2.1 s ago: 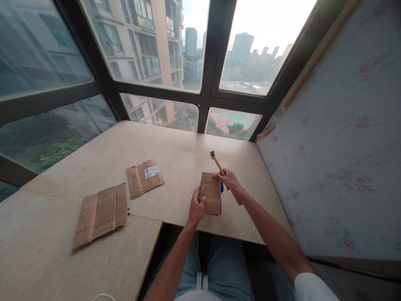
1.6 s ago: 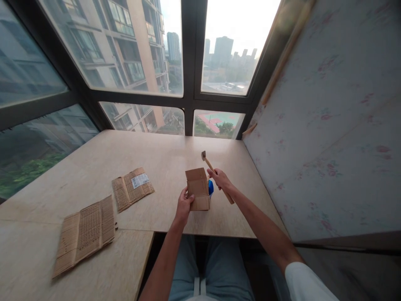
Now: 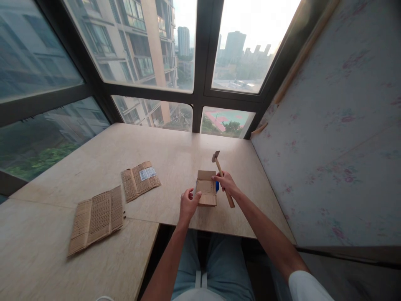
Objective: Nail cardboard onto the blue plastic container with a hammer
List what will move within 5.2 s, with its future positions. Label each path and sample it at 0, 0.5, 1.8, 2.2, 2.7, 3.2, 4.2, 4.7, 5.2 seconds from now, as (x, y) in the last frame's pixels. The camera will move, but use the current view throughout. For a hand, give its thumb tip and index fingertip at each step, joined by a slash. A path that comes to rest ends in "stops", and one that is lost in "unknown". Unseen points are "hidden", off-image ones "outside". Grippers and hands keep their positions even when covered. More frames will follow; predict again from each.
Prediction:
folded cardboard piece with numbered label: hidden (212, 200) hidden hidden hidden hidden hidden hidden (170, 210)
left hand: (200, 192)/(194, 189) (193, 189)/(190, 186) (203, 192)/(201, 193) (202, 190)/(199, 192) (200, 190)/(197, 190) (200, 190)/(199, 189) (200, 188)/(199, 192) (205, 194)/(200, 192) (159, 216)/(158, 216)

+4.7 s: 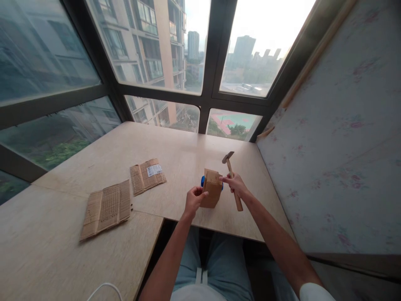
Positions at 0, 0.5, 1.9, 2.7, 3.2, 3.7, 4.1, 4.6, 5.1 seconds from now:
hammer with wooden handle: (232, 177) (228, 176) (228, 174) (234, 179) (237, 189) (240, 192) (241, 214) (237, 217) (234, 222)
folded cardboard piece with numbered label: hidden (175, 204) (79, 254) stops
left hand: (209, 192)/(205, 190) (165, 209)/(164, 209) (209, 196)/(206, 197) (207, 190)/(206, 194) (210, 194)/(208, 198) (206, 192)/(205, 195) (139, 216)/(138, 213) (125, 220)/(117, 217) (120, 218)/(121, 217)
right hand: (219, 178)/(229, 177) (217, 179)/(225, 175) (215, 176)/(225, 175) (223, 178)/(229, 179) (228, 187)/(233, 188) (231, 188)/(235, 194) (233, 215)/(237, 217) (228, 222)/(232, 224) (224, 227)/(230, 230)

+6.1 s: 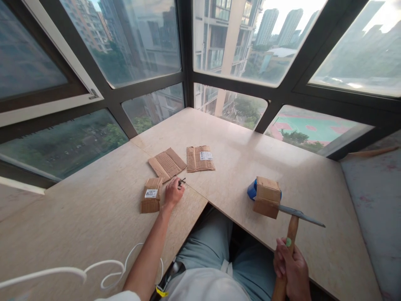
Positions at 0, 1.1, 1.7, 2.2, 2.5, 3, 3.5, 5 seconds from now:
hammer with wooden handle: (289, 244) (305, 255) (317, 253) (296, 209) (287, 208) (287, 209) (286, 209) (290, 206)
small dark nail: hidden (170, 182) (229, 181) (257, 174) (256, 174) (264, 176) hidden hidden
left hand: (182, 186)/(181, 179) (170, 186)/(171, 185) (229, 183)/(227, 183) (254, 175)/(255, 176) (253, 173)/(255, 174) (261, 177)/(264, 178) (264, 179)/(270, 180) (262, 176)/(266, 177)
right hand: (277, 239)/(280, 246) (291, 252)/(295, 258) (305, 244)/(303, 249) (287, 205)/(288, 211) (279, 203)/(279, 207) (279, 203)/(277, 207) (279, 203)/(276, 207) (279, 197)/(285, 202)

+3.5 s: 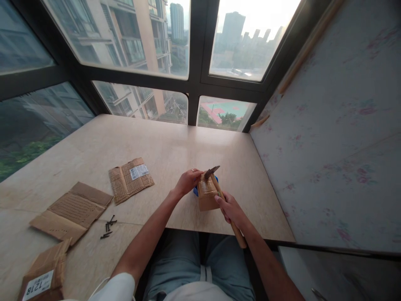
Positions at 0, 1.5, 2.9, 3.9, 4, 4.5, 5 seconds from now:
hammer with wooden handle: (222, 197) (226, 191) (224, 194) (224, 195) (224, 195) (235, 188) (219, 193)
right hand: (216, 196)/(216, 199) (216, 188)/(222, 189) (213, 190)/(220, 191) (213, 190)/(220, 192) (213, 190)/(220, 192) (231, 183)/(228, 190) (213, 190)/(216, 197)

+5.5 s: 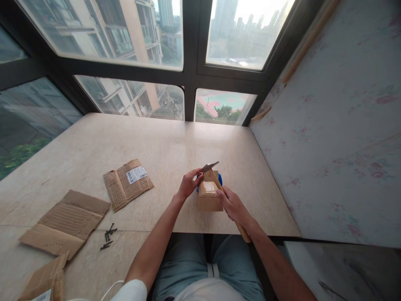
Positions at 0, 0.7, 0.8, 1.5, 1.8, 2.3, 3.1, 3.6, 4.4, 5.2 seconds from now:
hammer with wooden handle: (223, 192) (225, 193) (227, 191) (233, 193) (232, 192) (236, 195) (221, 190) (220, 189) (233, 198) (230, 193)
left hand: (203, 175)/(203, 170) (203, 176)/(203, 171) (202, 176)/(202, 172) (201, 176)/(202, 174) (201, 175)/(203, 172) (201, 175)/(203, 172) (201, 175)/(201, 168) (202, 176)/(201, 170) (196, 176)/(195, 168) (199, 174)/(200, 173)
right hand: (216, 191)/(219, 197) (219, 190)/(222, 198) (221, 188)/(224, 196) (219, 194)/(228, 194) (219, 192)/(227, 192) (226, 190)/(230, 194) (217, 191)/(219, 198) (217, 191)/(219, 197) (226, 192)/(226, 200) (219, 191)/(226, 193)

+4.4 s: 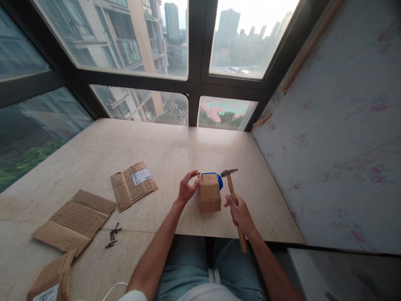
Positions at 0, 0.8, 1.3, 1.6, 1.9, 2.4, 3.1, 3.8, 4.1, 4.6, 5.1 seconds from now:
hammer with wooden handle: (234, 201) (232, 196) (234, 187) (232, 188) (232, 189) (240, 186) (225, 189) (226, 186) (231, 186) stops
left hand: (199, 179)/(198, 171) (202, 177)/(202, 176) (205, 171)/(206, 171) (203, 173)/(204, 172) (203, 174)/(204, 172) (203, 174)/(205, 173) (203, 175)/(206, 174) (203, 176)/(206, 176) (205, 179)/(205, 175) (202, 174)/(205, 172) (203, 174)/(205, 174)
right hand: (227, 195)/(228, 203) (221, 194)/(228, 196) (223, 185)/(231, 186) (221, 185)/(228, 187) (222, 185)/(228, 187) (233, 180)/(235, 188) (216, 187)/(219, 193) (220, 185)/(223, 191) (224, 181)/(228, 188) (224, 183)/(227, 188) (220, 187)/(226, 189)

